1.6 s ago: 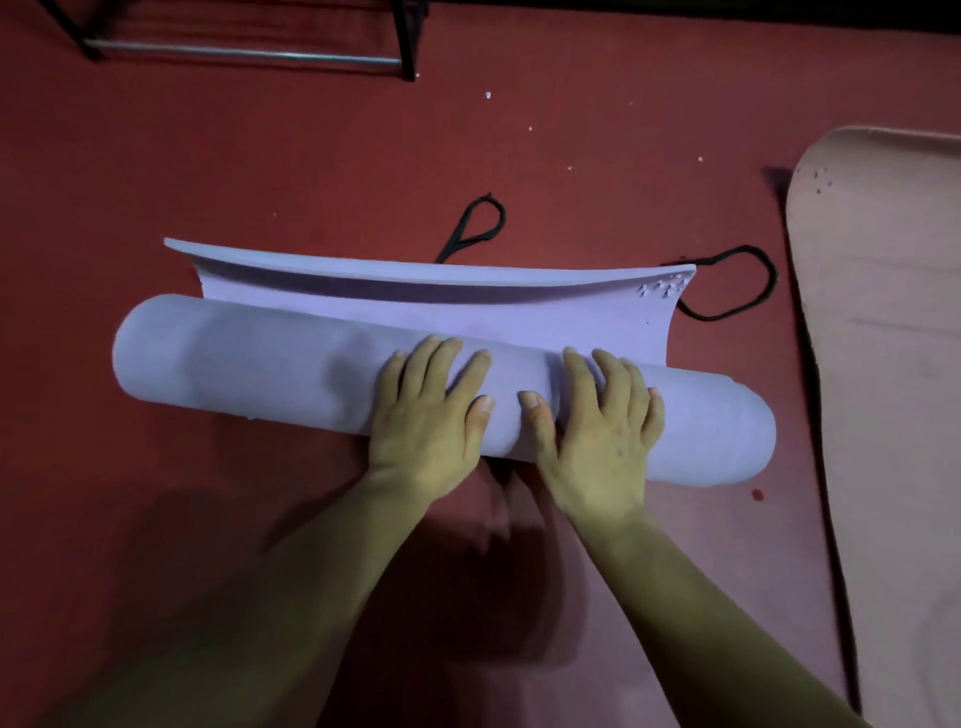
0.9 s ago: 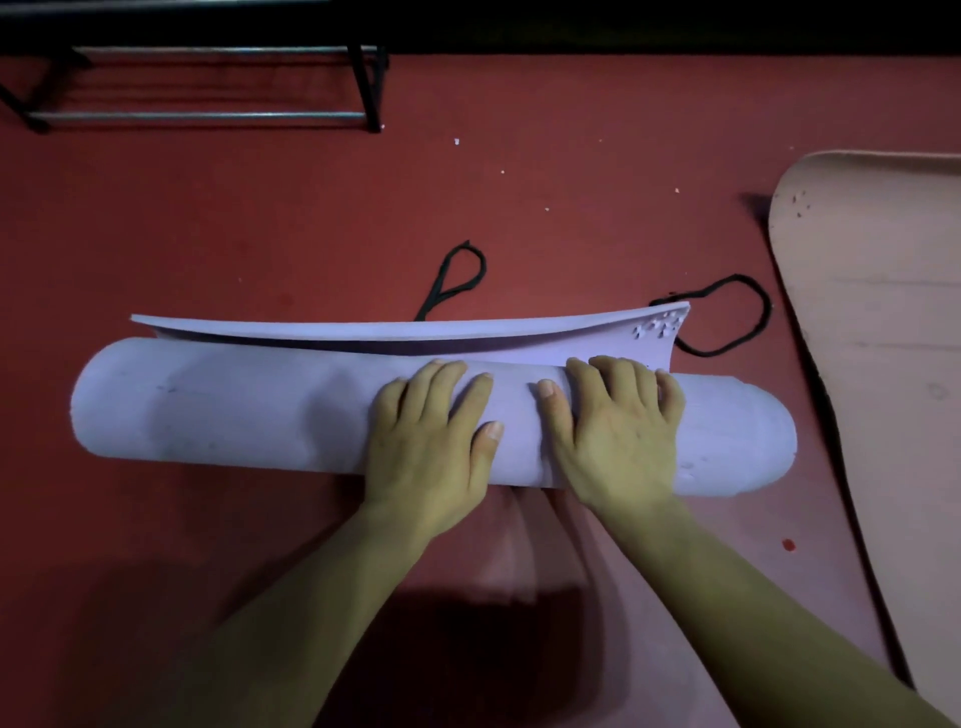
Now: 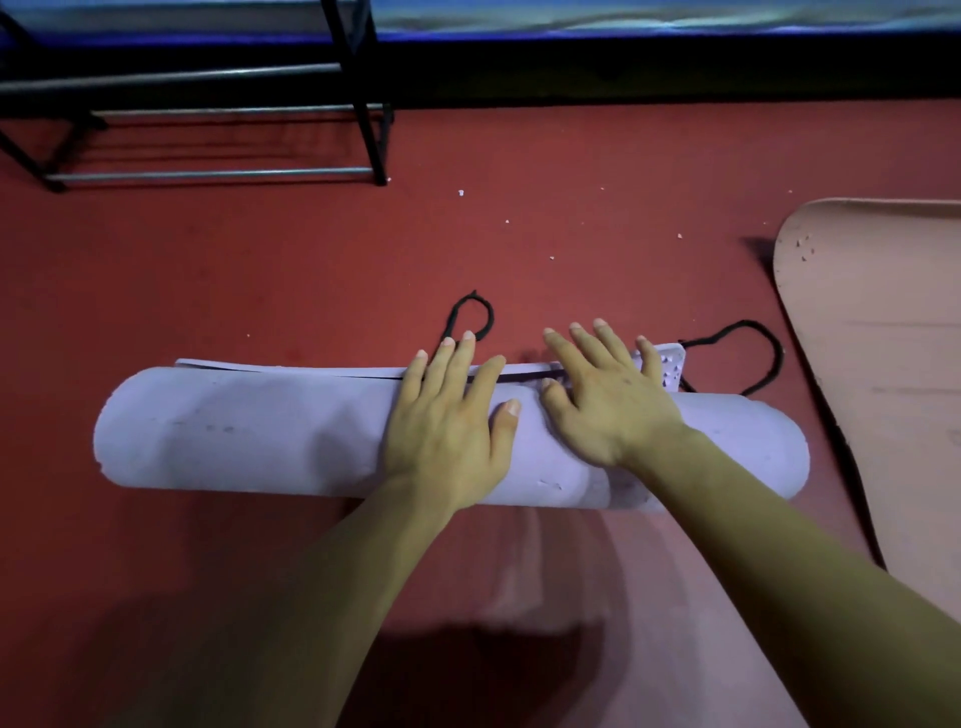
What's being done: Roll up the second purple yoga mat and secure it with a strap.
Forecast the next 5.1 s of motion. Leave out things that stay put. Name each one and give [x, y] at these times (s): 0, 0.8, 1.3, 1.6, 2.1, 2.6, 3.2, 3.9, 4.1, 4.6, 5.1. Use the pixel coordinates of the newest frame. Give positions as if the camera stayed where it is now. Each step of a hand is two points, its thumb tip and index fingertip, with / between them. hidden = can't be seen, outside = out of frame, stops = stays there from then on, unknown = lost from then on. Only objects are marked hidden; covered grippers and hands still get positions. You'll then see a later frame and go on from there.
purple yoga mat: [451, 435] [451, 460] [452, 462] [451, 461] [459, 476] [479, 491] [453, 494] [434, 505] [449, 500] [464, 491] [160, 135]
left hand: [502, 401]/[484, 358] [519, 443]/[501, 375] [526, 471]/[479, 400] [522, 454]/[476, 400] [490, 437]/[469, 427] [418, 430]/[376, 427] [551, 447]/[546, 420] [732, 464]/[709, 438] [720, 455]/[717, 414] [753, 444]/[724, 412] unknown
right hand: [549, 377]/[548, 327] [542, 429]/[572, 420] [526, 427]/[534, 405] [542, 404]/[559, 425] [542, 438]/[568, 431] [544, 453]/[577, 437] [606, 433]/[607, 447] [736, 498]/[748, 474] [743, 504]/[800, 488] [767, 466]/[801, 462] outside

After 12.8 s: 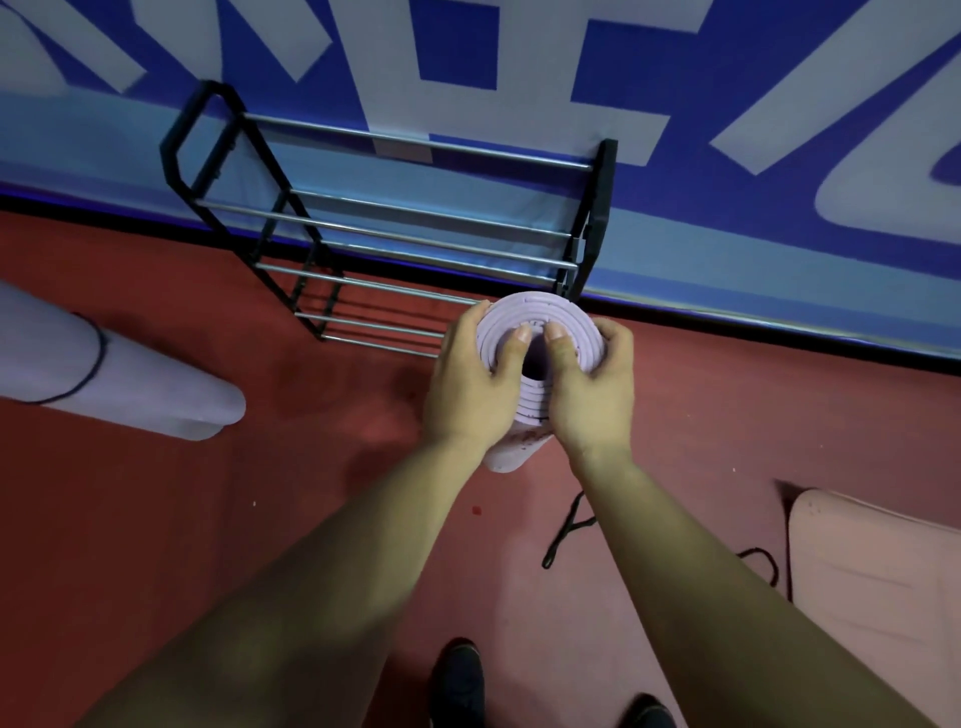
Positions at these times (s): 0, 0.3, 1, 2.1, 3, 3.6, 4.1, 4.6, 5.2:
black elastic loop strap: [569, 525] [569, 525] [569, 525] [590, 509] [715, 443] [567, 373] [546, 364] [541, 361] [536, 352]
right hand: [555, 325]/[579, 322] [568, 328]/[586, 313] [665, 329]/[666, 306] [603, 511]/[608, 512] [734, 404]/[706, 411] [620, 335]/[606, 352] [600, 318]/[600, 345] [603, 280]/[597, 308] [546, 276]/[552, 293]

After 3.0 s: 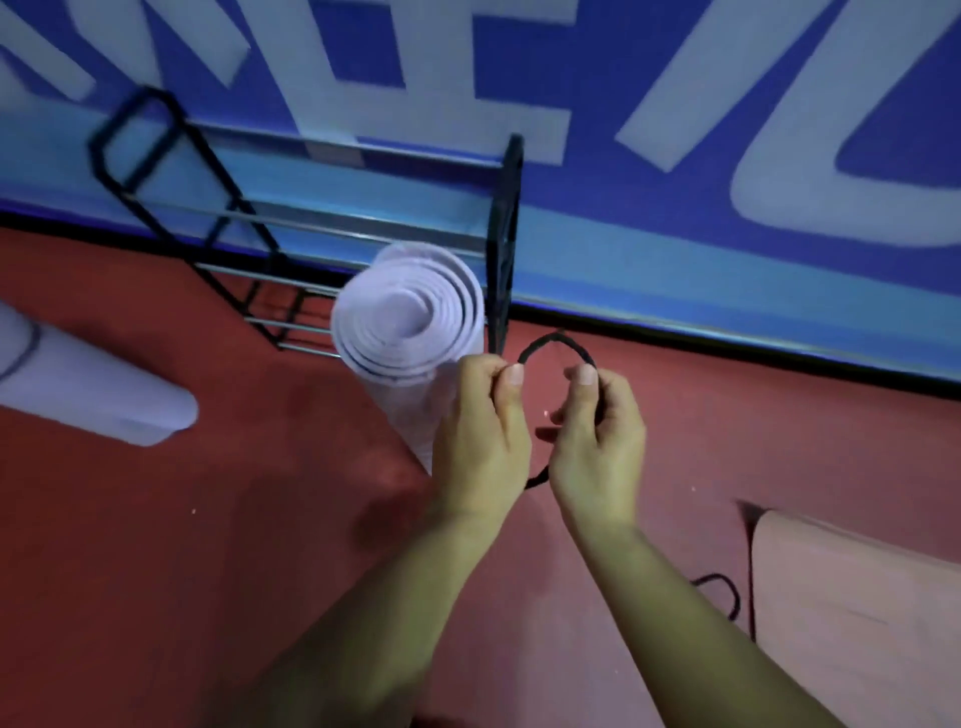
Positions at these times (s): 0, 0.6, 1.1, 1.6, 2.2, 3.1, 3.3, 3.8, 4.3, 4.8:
purple yoga mat: [417, 368] [417, 368] [417, 368] [417, 368] [469, 417] [468, 427] [467, 422] [470, 409] [475, 403] [485, 397]
black elastic loop strap: [553, 402] [401, 328] [390, 324] [392, 323] [394, 317] [399, 396] [392, 404] [371, 390] [379, 390] [368, 395]
left hand: [509, 367]/[507, 380] [364, 296]/[349, 315] [354, 288]/[331, 320] [353, 272]/[340, 298] [370, 244]/[356, 255] [371, 246]/[369, 280] [369, 253]/[386, 259] [380, 292]/[378, 253] [366, 306]/[379, 267] [396, 410]/[343, 265]
right hand: [584, 367]/[562, 378] [461, 293]/[457, 315] [453, 282]/[455, 309] [464, 246]/[461, 276] [414, 246]/[421, 264] [447, 262]/[442, 278] [449, 284]/[457, 290] [401, 305]/[450, 268] [380, 340]/[455, 281] [367, 366]/[470, 295]

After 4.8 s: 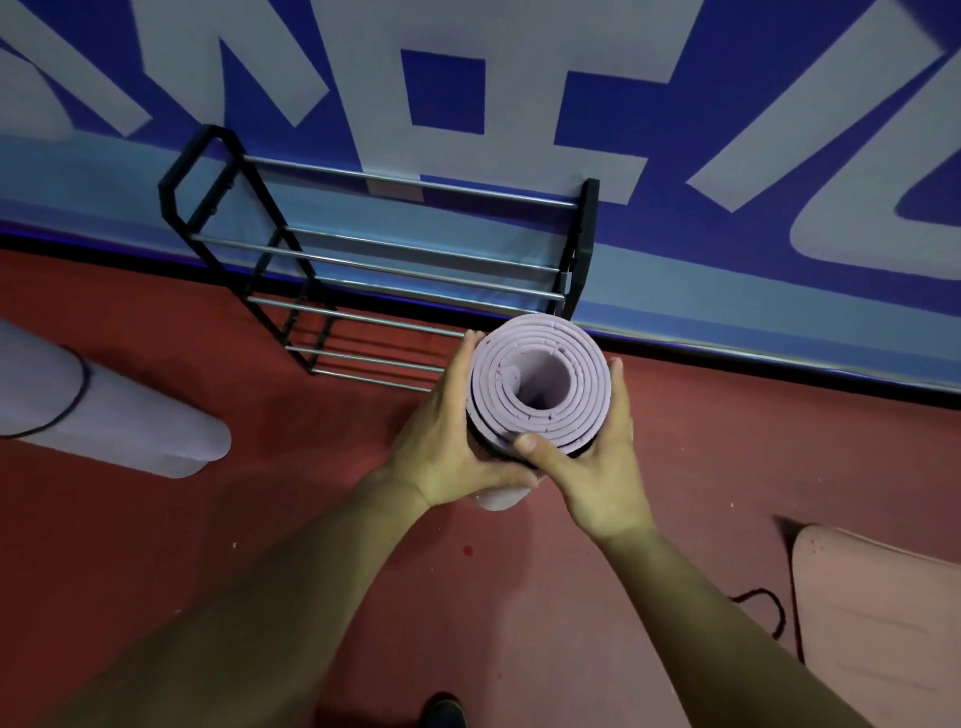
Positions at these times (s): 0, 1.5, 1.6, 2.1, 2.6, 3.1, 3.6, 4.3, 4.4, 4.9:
purple yoga mat: [529, 423] [504, 492] [500, 497] [502, 504] [504, 497] [504, 485] [507, 466] [507, 456] [509, 454] [511, 446]
black elastic loop strap: [518, 461] [511, 463] [508, 466] [510, 480] stops
left hand: [544, 474]/[468, 325] [498, 460]/[455, 355] [498, 462]/[453, 349] [510, 473]/[477, 367] [514, 464]/[480, 380] [501, 474]/[480, 388] [499, 481]/[473, 395] [505, 473]/[478, 388] [507, 477]/[484, 398] [506, 478]/[480, 402]
right hand: [513, 431]/[590, 352] [506, 479]/[562, 396] [501, 482]/[579, 384] [514, 472]/[550, 418] [502, 482]/[544, 436] [501, 494]/[542, 429] [497, 487]/[535, 422] [503, 484]/[549, 410] [501, 484]/[536, 418] [505, 485]/[539, 419]

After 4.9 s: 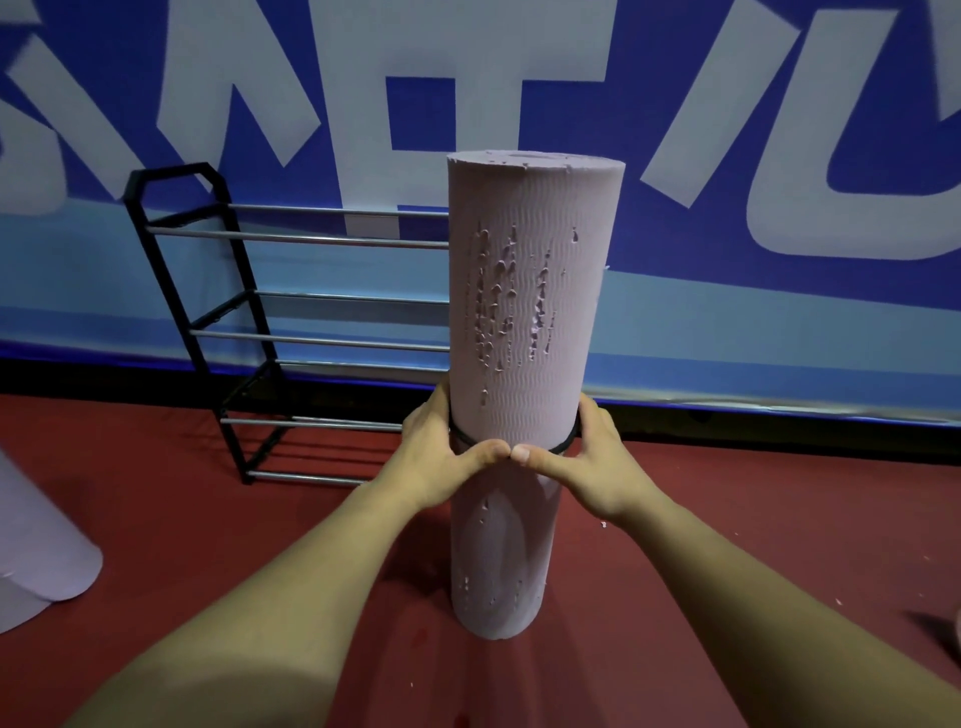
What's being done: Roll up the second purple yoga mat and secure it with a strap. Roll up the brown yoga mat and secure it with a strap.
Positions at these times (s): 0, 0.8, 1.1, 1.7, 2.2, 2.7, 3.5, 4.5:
purple yoga mat: [515, 408] [514, 408] [512, 408] [511, 405] [488, 412] stops
black elastic loop strap: [515, 453] [508, 476] [508, 482] [510, 475] stops
left hand: [514, 439]/[467, 378] [504, 460]/[455, 391] [501, 471]/[450, 392] [507, 474]/[449, 406] [511, 489]/[431, 433] [578, 514]/[529, 510] unknown
right hand: [515, 453]/[546, 389] [503, 478]/[543, 400] [507, 500]/[549, 411] [507, 481]/[537, 419] [509, 513]/[575, 450] [637, 496]/[647, 474] unknown

